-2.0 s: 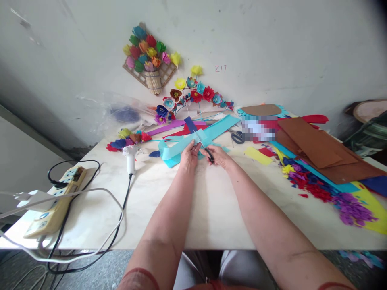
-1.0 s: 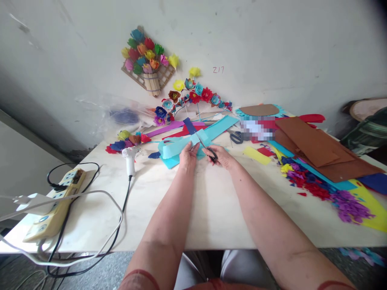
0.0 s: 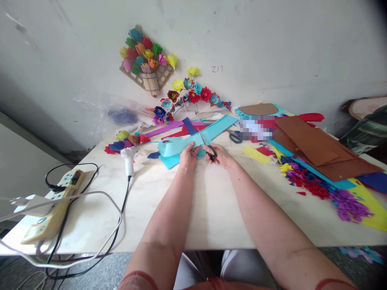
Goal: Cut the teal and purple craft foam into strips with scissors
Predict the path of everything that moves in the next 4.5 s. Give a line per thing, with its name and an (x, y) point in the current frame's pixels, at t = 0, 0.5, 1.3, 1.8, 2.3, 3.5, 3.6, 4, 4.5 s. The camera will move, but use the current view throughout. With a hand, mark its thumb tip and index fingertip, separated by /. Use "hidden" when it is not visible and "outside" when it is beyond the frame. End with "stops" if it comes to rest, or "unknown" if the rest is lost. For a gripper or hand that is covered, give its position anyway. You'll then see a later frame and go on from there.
right hand: (202, 146)/(206, 152) (202, 147)/(207, 151) (203, 148)/(207, 150) (205, 143)/(206, 150) (203, 145)/(205, 152) (198, 151)/(206, 155) stops

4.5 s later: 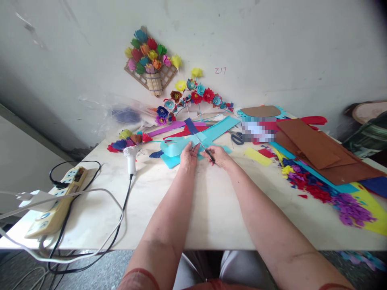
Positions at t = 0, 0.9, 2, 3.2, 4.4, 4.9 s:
right hand: (199, 154)/(204, 153) (206, 147)/(207, 153) (204, 149)/(210, 153) (206, 144)/(207, 152) (198, 152)/(206, 157) (197, 152)/(206, 157)

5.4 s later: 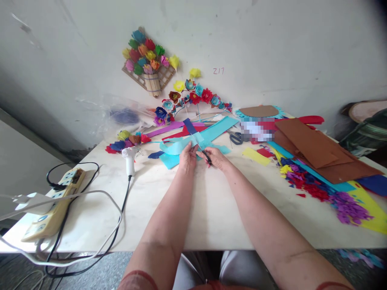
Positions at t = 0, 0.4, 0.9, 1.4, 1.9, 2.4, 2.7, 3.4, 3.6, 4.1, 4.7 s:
right hand: (196, 154)/(204, 157) (197, 154)/(204, 155) (201, 150)/(209, 155) (202, 148)/(208, 154) (202, 146)/(207, 152) (202, 146)/(208, 152) (202, 147)/(209, 152) (202, 147)/(209, 152) (203, 146)/(209, 151) (204, 144)/(205, 152) (198, 151)/(205, 156)

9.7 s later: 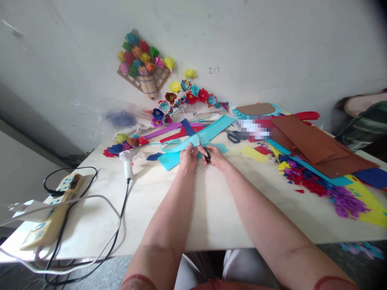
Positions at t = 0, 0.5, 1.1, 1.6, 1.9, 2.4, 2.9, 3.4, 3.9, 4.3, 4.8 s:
right hand: (197, 147)/(204, 153) (198, 147)/(205, 152) (199, 146)/(206, 153) (203, 142)/(203, 151) (203, 142)/(203, 152) (201, 146)/(201, 154) (197, 149)/(202, 156) (194, 151)/(202, 156) stops

